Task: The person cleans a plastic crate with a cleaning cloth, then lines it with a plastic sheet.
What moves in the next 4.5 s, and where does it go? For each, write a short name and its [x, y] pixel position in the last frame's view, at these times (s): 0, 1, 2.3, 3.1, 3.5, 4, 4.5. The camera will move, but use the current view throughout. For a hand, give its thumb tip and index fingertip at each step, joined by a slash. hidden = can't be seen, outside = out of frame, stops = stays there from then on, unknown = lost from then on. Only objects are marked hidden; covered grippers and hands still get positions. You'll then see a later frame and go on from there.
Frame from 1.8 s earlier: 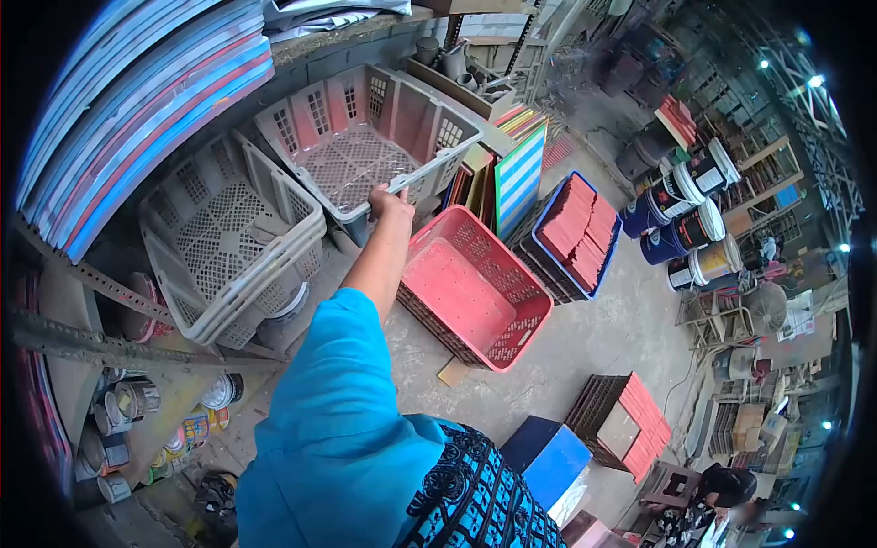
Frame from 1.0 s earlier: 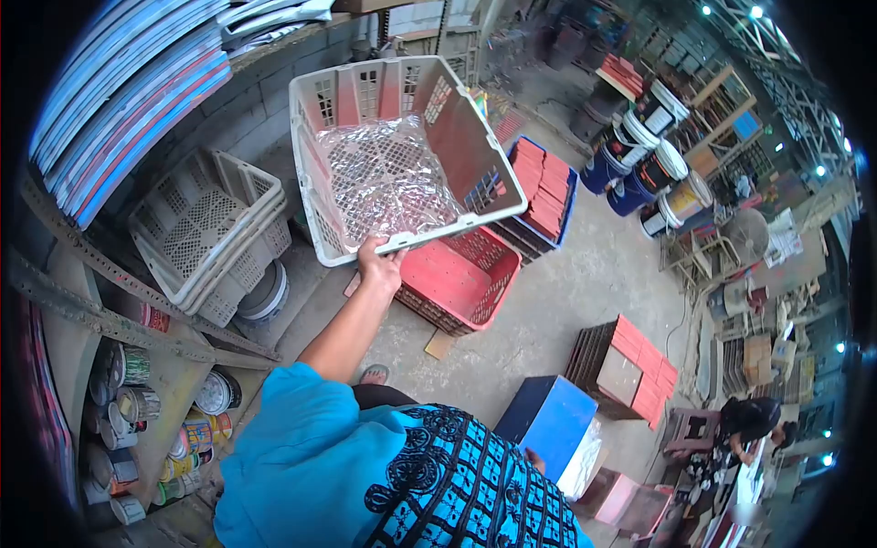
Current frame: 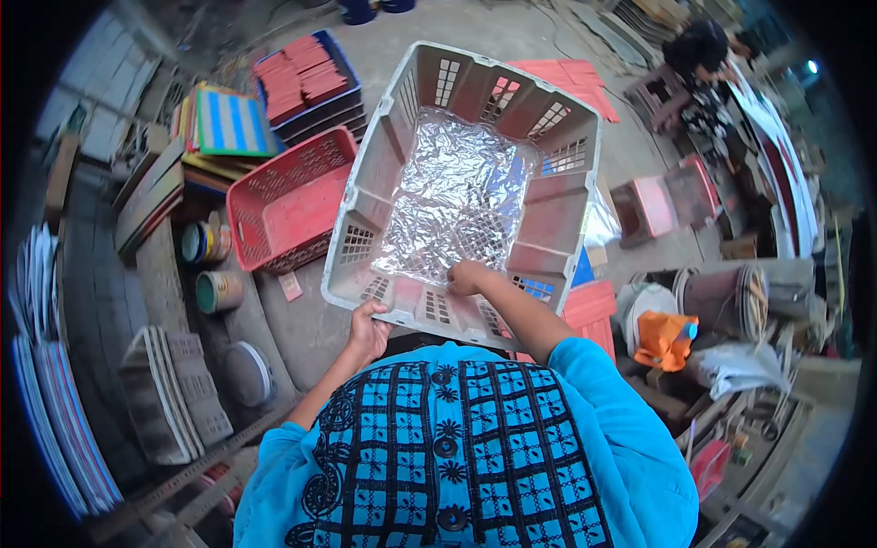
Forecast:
gray perforated plastic crate: [462, 196] [542, 228] [564, 196] [537, 205] [550, 206] [558, 221] [564, 245]
clear plastic sheet: [455, 201] [513, 232] [598, 382] [571, 360] [559, 371] stops
left hand: [379, 307]/[391, 291] [433, 274]/[446, 272] [487, 172]/[486, 176] [473, 174]/[473, 180] [487, 179]/[485, 186] [502, 190]/[500, 199] [518, 243]/[514, 251]
right hand: [450, 293]/[453, 281] [494, 294]/[494, 294] [605, 461]/[604, 463] [572, 427]/[567, 429] [559, 433]/[553, 442] [527, 453]/[531, 465] outside

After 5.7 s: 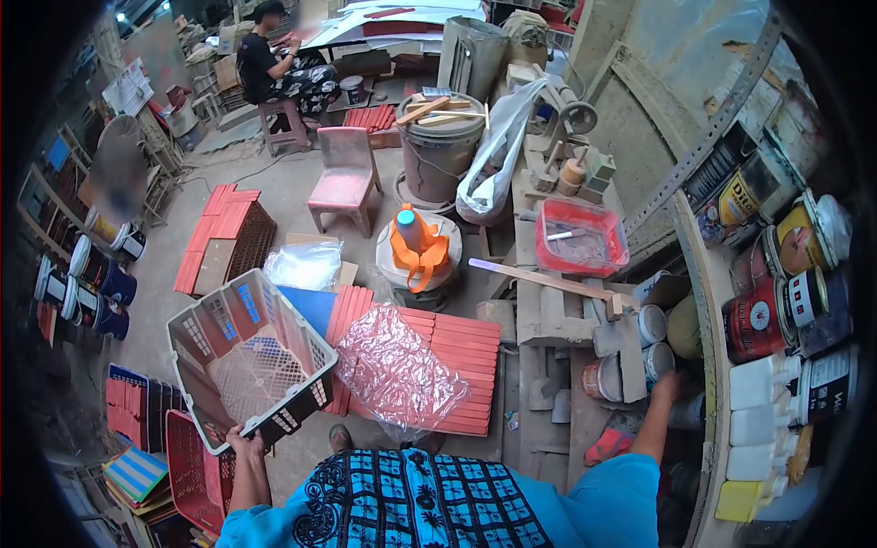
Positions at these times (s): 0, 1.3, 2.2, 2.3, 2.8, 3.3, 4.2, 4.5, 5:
gray perforated plastic crate: [254, 363] [209, 343] [250, 309] [251, 309] [250, 308] [247, 303] [166, 313] [162, 396] [178, 464]
left hand: [238, 424]/[242, 423] [147, 379]/[156, 381] [181, 448]/[184, 446] [172, 435]/[176, 432] [165, 438]/[169, 439] [166, 413]/[171, 414] [166, 369]/[168, 373] [179, 457]/[180, 456] [195, 545]/[198, 544]
right hand: [670, 377]/[675, 371] [232, 365]/[234, 364] [235, 346]/[243, 346] [235, 346]/[242, 347] [231, 343]/[236, 345] [236, 343]/[240, 344] [179, 294]/[186, 306] [175, 253]/[192, 266] [164, 379]/[166, 381]

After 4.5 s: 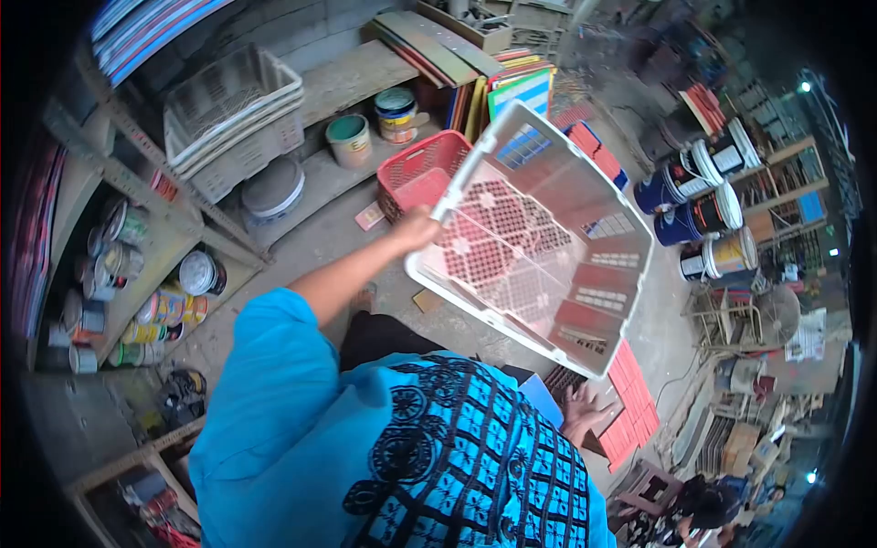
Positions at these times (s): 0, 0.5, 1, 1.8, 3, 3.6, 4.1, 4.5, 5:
gray perforated plastic crate: [528, 244] [458, 182] [481, 227] [509, 379] [501, 382] stops
clear plastic sheet: [379, 445] [379, 445] [379, 445] [379, 445] [378, 451] [454, 418] [522, 329] [545, 292] [547, 377]
left hand: [436, 231]/[440, 229] [346, 126]/[348, 128] [429, 90]/[436, 85] [446, 172]/[448, 176] [489, 232]/[487, 234] [496, 327]/[515, 352] [515, 273]/[511, 283] [572, 258]/[565, 262] [573, 323]/[567, 319]
right hand: [619, 405]/[596, 393] [532, 283]/[530, 277] [485, 311]/[490, 307] [455, 414]/[457, 415] [399, 398]/[400, 408] [434, 385]/[438, 383] [516, 299]/[524, 312] [454, 322]/[459, 328] [493, 434]/[492, 438]

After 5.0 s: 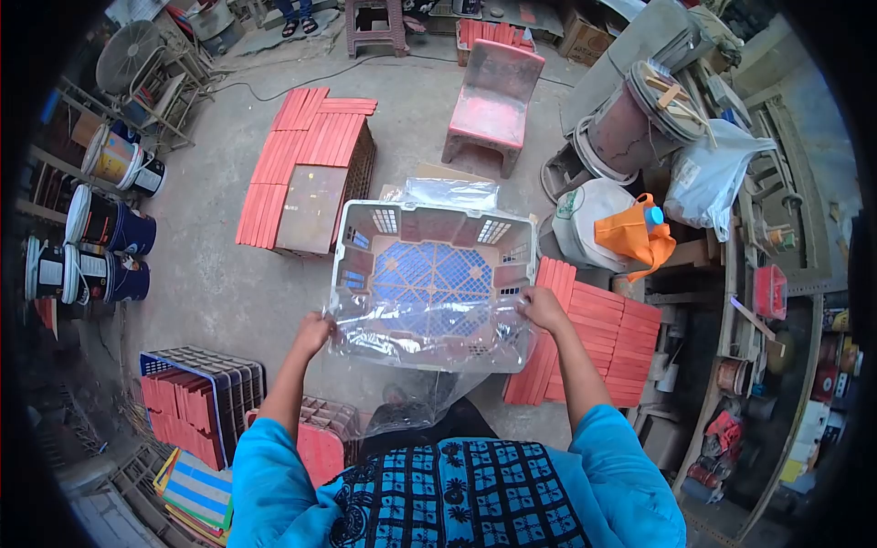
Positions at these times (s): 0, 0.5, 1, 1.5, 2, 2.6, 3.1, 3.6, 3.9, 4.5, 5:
clear plastic sheet: [428, 336] [422, 301] [427, 288] stops
left hand: [330, 322]/[330, 326] [353, 270]/[341, 248] [395, 319]/[397, 294] [396, 305]/[395, 281] [410, 288]/[414, 265] [394, 297]/[390, 273] [344, 301]/[332, 296] [347, 290]/[335, 274] [333, 306]/[356, 286] unknown
right hand: [517, 306]/[520, 299] [500, 256]/[500, 255] [491, 246]/[492, 244] [454, 277]/[461, 255] [454, 286]/[462, 257] [459, 299]/[467, 269] [522, 331]/[534, 317] [521, 337]/[533, 319] [523, 367]/[540, 349] [532, 390]/[548, 365] [570, 393]/[586, 366]

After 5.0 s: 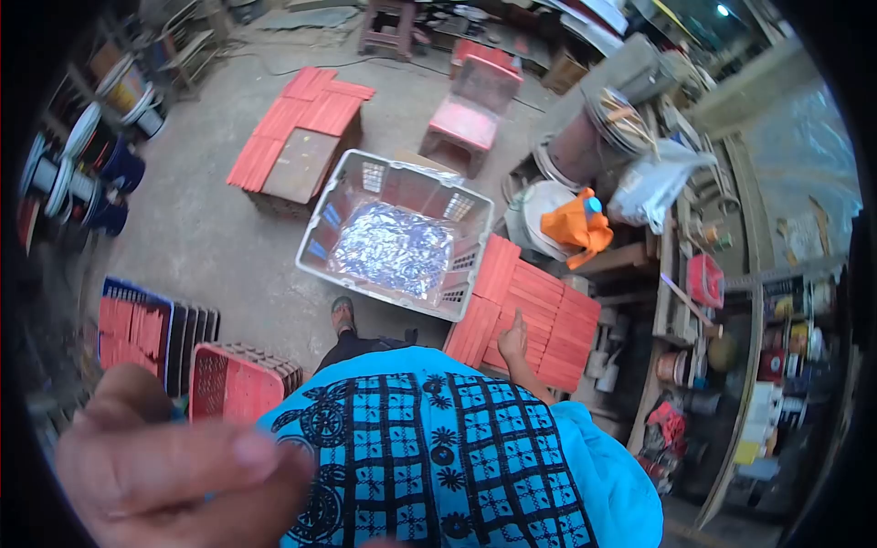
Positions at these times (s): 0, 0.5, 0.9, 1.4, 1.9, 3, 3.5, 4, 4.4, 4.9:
right hand: [507, 333]/[522, 310] [484, 320]/[490, 293] [482, 323]/[488, 297] [457, 302]/[460, 276] [325, 222]/[332, 200] [194, 148]/[198, 143] [271, 252]/[280, 251] [326, 263]/[332, 262] [332, 253]/[333, 253] [340, 250]/[343, 252]

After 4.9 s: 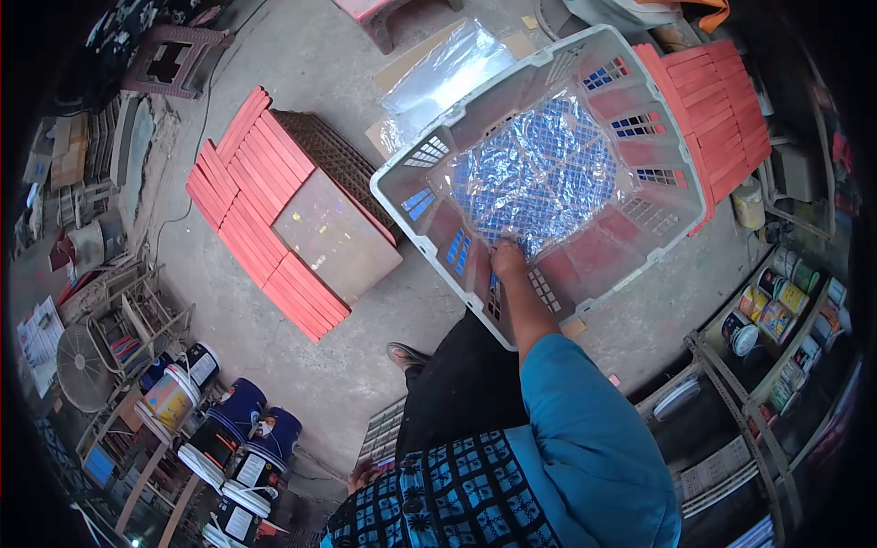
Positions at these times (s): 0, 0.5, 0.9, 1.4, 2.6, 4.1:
gray perforated plastic crate: [537, 178] [537, 178] [537, 178] [537, 178] [537, 178] [555, 189]
clear plastic sheet: [532, 175] [528, 206] [488, 359] [597, 349] [780, 139] [713, 126]
left hand: [374, 471]/[373, 461] [381, 406]/[376, 380] [414, 386]/[412, 342] [436, 394]/[452, 373] [459, 367]/[456, 361] [483, 318]/[470, 303]
right hand: [496, 252]/[496, 247] [482, 295]/[486, 294] [425, 438]/[421, 418] [693, 386]/[690, 369] [762, 140]/[756, 133] [682, 320]/[688, 298]

